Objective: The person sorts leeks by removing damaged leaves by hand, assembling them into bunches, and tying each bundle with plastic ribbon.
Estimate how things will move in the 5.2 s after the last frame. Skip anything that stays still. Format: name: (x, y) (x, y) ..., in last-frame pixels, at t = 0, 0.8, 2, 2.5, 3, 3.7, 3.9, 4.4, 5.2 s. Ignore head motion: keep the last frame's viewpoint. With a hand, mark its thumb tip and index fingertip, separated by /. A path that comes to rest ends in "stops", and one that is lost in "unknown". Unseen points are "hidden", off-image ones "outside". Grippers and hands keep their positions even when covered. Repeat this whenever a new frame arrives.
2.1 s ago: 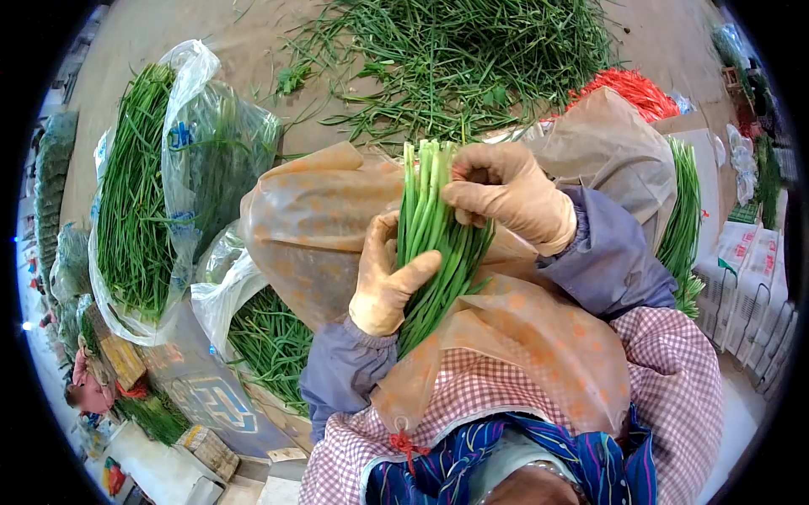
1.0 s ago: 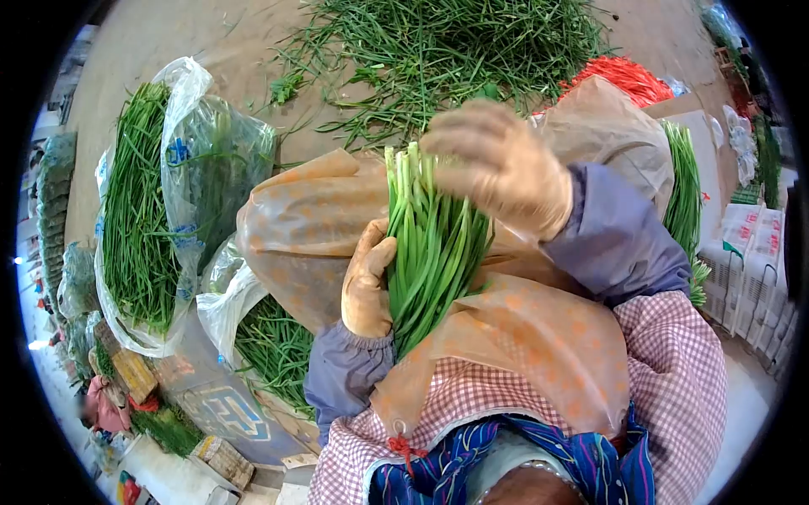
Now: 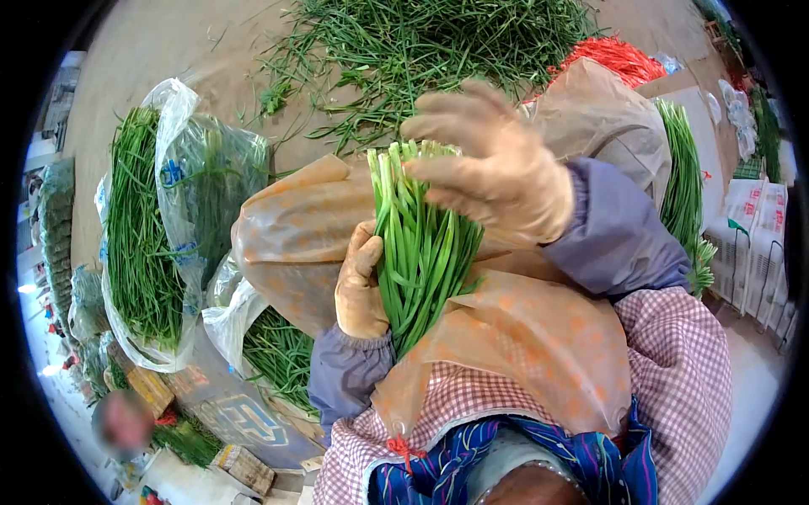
left hand: (374, 239)/(390, 222) (383, 259)/(379, 216) (400, 260)/(405, 220) (380, 258)/(395, 226) (410, 272)/(403, 222) (400, 266)/(397, 220) (396, 267)/(392, 223) (367, 264)/(397, 238) (366, 268)/(399, 239)
right hand: (435, 180)/(422, 143) (527, 71)/(502, 65) (514, 26)/(497, 26) (497, 128)/(467, 124) (451, 204)/(447, 153) (449, 196)/(439, 160) (446, 160)/(443, 141) (495, 127)/(470, 131) (568, 101)/(547, 107)

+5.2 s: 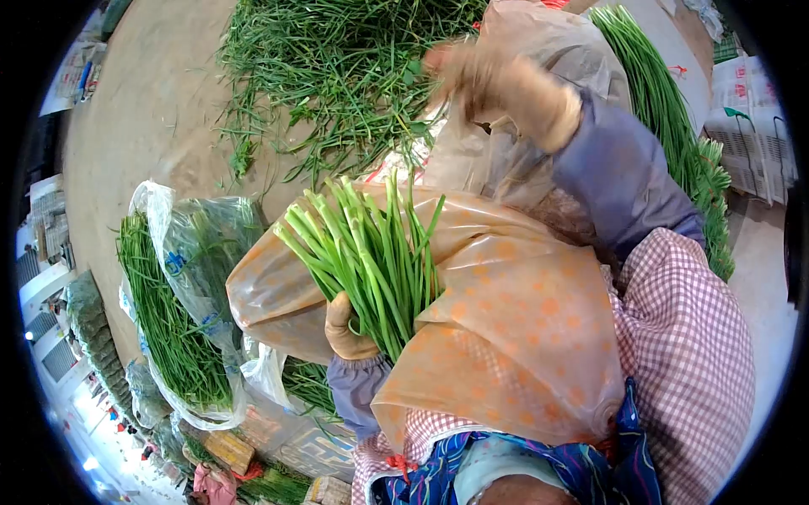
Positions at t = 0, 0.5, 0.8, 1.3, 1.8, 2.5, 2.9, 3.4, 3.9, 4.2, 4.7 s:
bunch of green leeks: (377, 268) (373, 270) (375, 271) (378, 264) (380, 261) (357, 278) (346, 285) (390, 58) (364, 79) (433, 104) (680, 36)
left hand: (333, 300)/(358, 262) (339, 302)/(352, 261) (343, 300)/(352, 259) (348, 291)/(357, 253) (349, 291)/(356, 252) (368, 286)/(348, 245) (374, 293)/(377, 241) (365, 295)/(354, 244) (440, 110)/outside (437, 95)/(352, 41) unknown
right hand: (451, 64)/(438, 81) outside/(495, 1) (377, 231)/(368, 194) (371, 189)/(367, 180) (391, 65)/(384, 28) (314, 223)/(302, 192) (282, 259)/(258, 230) outside outside (381, 6)/outside (681, 113)/(634, 29)

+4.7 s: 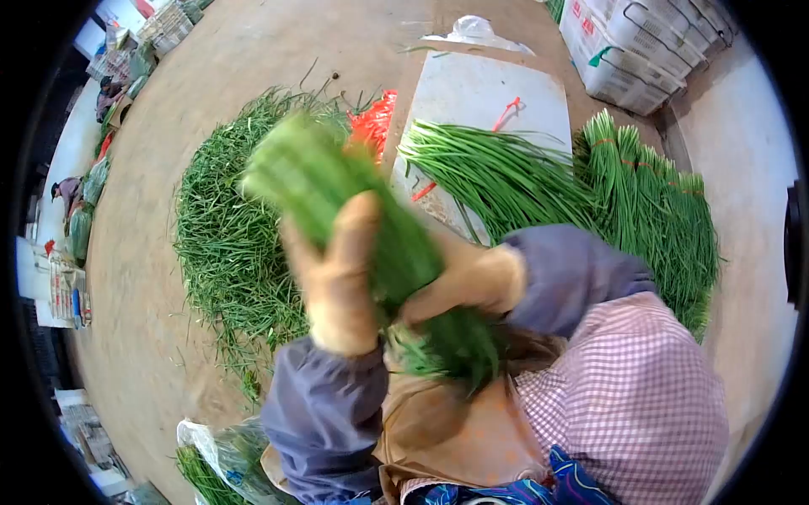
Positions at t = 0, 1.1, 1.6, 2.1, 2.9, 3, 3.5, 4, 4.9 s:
bunch of long green leeks: hidden hidden hidden (206, 477) (202, 483) (203, 483) (208, 498) outside outside
left hand: (355, 207)/(336, 168) (231, 490)/(219, 478) (206, 474)/(186, 475) (207, 477)/(190, 471) (205, 485)/(188, 481) (209, 485)/(190, 481) (213, 493)/(190, 494) (207, 499)/(196, 503) (222, 502)/outside
right hand: (405, 328)/(361, 257) (277, 327)/(247, 315) (254, 461)/(249, 458) (258, 454)/(256, 450) (177, 469)/(182, 459) (180, 469)/(182, 457) (202, 503)/(195, 494) (190, 468)/(188, 457) outside

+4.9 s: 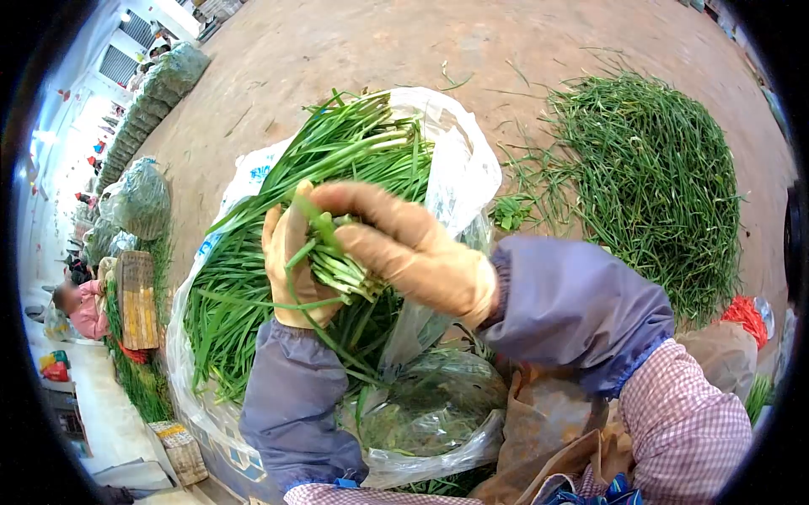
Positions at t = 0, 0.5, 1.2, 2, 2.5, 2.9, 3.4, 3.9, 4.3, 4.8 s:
bunch of long green leeks: (339, 268) (338, 250) (275, 293) (412, 329) (760, 295) hidden (691, 482) (681, 459) (653, 428) (617, 391)
left hand: (352, 243)/(302, 185) (342, 231)/(296, 184) (293, 286)/(254, 261) (325, 223)/(336, 216) (338, 253)/(319, 191) unknown
right hand: (347, 230)/(328, 199) (339, 144)/(319, 143) (265, 329)/(233, 260) (513, 208)/(493, 170) unknown

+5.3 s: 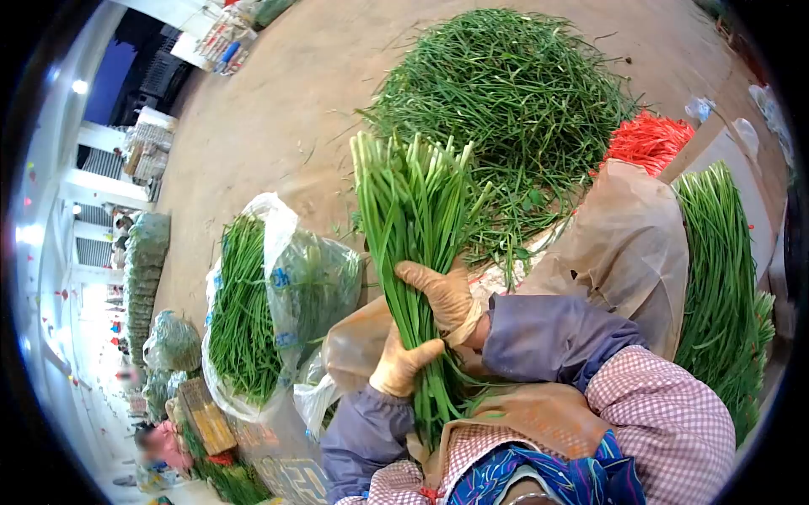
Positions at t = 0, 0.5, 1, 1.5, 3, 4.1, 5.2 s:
bunch of long green leeks: (412, 265) (364, 349) (372, 364) (392, 357) (404, 353) stops
left hand: (442, 343)/(427, 298) (397, 428)/(390, 409) (411, 427)/(400, 404) (416, 427)/(402, 404) (418, 429)/(410, 408) stops
right hand: (401, 262)/(401, 247) (388, 240)/(376, 231) (368, 326)/(365, 304) (370, 296)/(373, 284) (422, 186)/(422, 190) (433, 201)/(432, 193) (423, 262)/(410, 255)

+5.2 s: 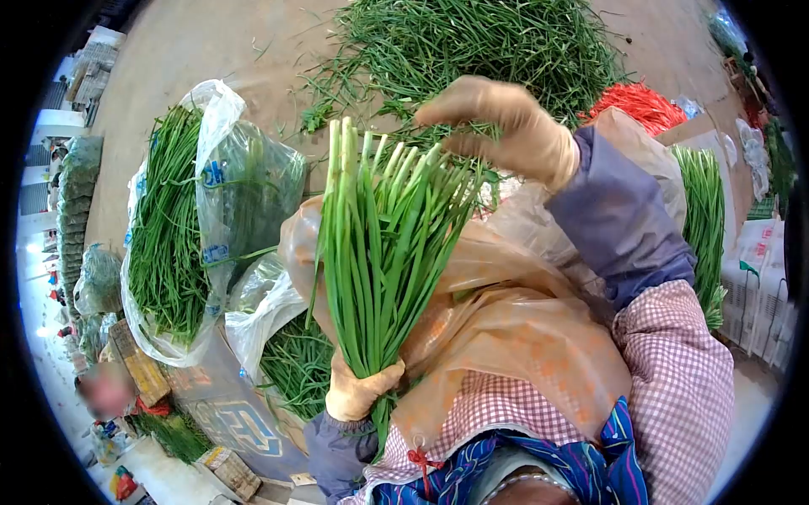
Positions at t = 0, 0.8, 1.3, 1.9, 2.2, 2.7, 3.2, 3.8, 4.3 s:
bunch of long green leeks: (379, 259) (378, 259) (357, 260) (360, 264) (365, 262) (390, 266) (426, 270) (401, 269) (385, 308)
left hand: (401, 366)/(389, 342) (398, 375)/(394, 351) (387, 377)/(387, 342) (389, 378)/(387, 344) (400, 371)/(394, 347) (409, 363)/(377, 317) (395, 365)/(364, 305) (353, 354)/(330, 308) (355, 361)/(316, 308)
right hand: (445, 131)/(430, 119) (484, 101)/(478, 79) (463, 184)/(450, 160) (481, 193)/(468, 182) (448, 192)/(449, 160) (439, 174)/(443, 170) (466, 135)/(450, 99) (526, 83)/(521, 77) (380, 298)/(360, 274)

